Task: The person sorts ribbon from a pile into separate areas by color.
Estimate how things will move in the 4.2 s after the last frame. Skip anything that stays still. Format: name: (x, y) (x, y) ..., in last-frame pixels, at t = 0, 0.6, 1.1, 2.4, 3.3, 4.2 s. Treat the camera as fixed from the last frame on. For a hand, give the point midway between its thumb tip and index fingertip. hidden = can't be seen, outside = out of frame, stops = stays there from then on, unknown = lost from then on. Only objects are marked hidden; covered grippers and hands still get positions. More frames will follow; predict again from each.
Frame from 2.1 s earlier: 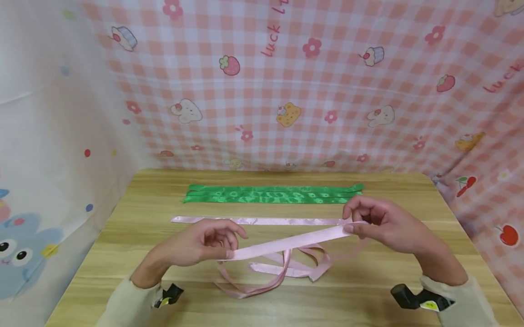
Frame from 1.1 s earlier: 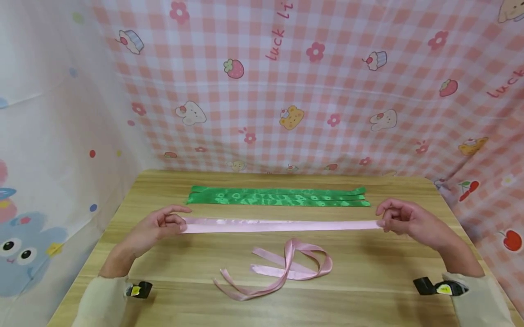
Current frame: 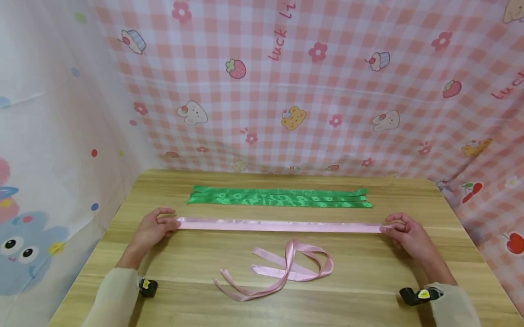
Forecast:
pink satin ribbon: (291, 250) (291, 250) (291, 250) (290, 251) (287, 262) (279, 245)
left hand: (181, 215) (183, 216) (183, 215) (277, 243) (284, 251) (268, 232)
right hand: (376, 222) (376, 224) (376, 225) (289, 236) (288, 249) (294, 240)

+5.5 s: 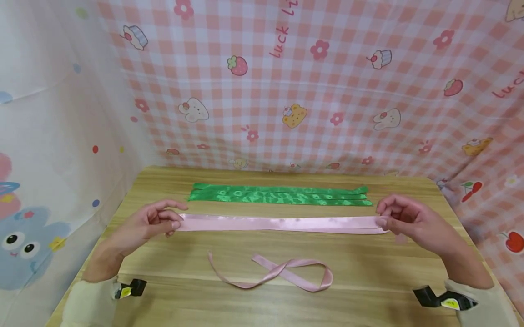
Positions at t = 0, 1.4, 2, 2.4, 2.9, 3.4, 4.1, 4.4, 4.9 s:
pink satin ribbon: (280, 223) (280, 226) (279, 232) stops
left hand: (186, 214) (172, 209) (171, 216) (171, 218) (173, 219) (175, 219) (172, 216) (169, 212) (217, 228)
right hand: (373, 216) (388, 225) (382, 228) (381, 229) (381, 230) (381, 229) (382, 228) (385, 224) (340, 233)

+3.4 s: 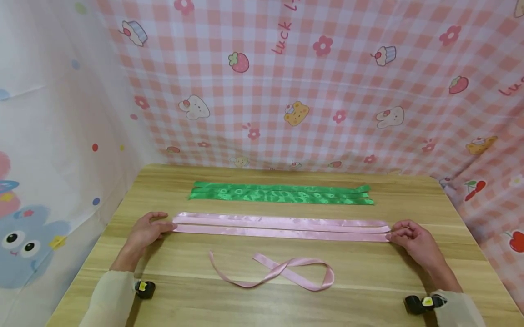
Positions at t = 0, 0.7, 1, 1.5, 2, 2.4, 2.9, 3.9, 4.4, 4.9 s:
pink satin ribbon: (286, 264) (286, 264) (286, 264) (286, 264) (285, 263) (275, 262) (269, 260) (268, 235) (273, 235) (278, 240)
left hand: (175, 217) (173, 215) (169, 211) (218, 227) (266, 269) (270, 256) (269, 243) (231, 230) (215, 228) (197, 224)
right hand: (383, 229) (384, 227) (387, 223) (342, 233) (294, 251) (278, 250) (279, 252) (313, 229) (340, 216) (363, 234)

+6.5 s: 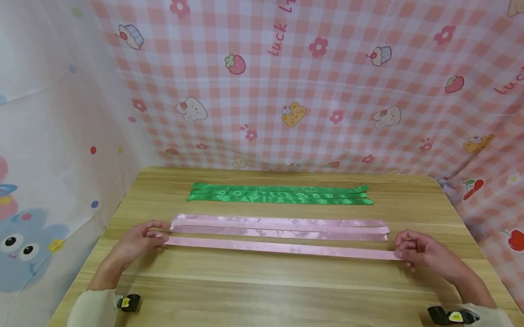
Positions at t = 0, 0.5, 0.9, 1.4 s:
right hand: (389, 246) (387, 239) (386, 234) (385, 234)

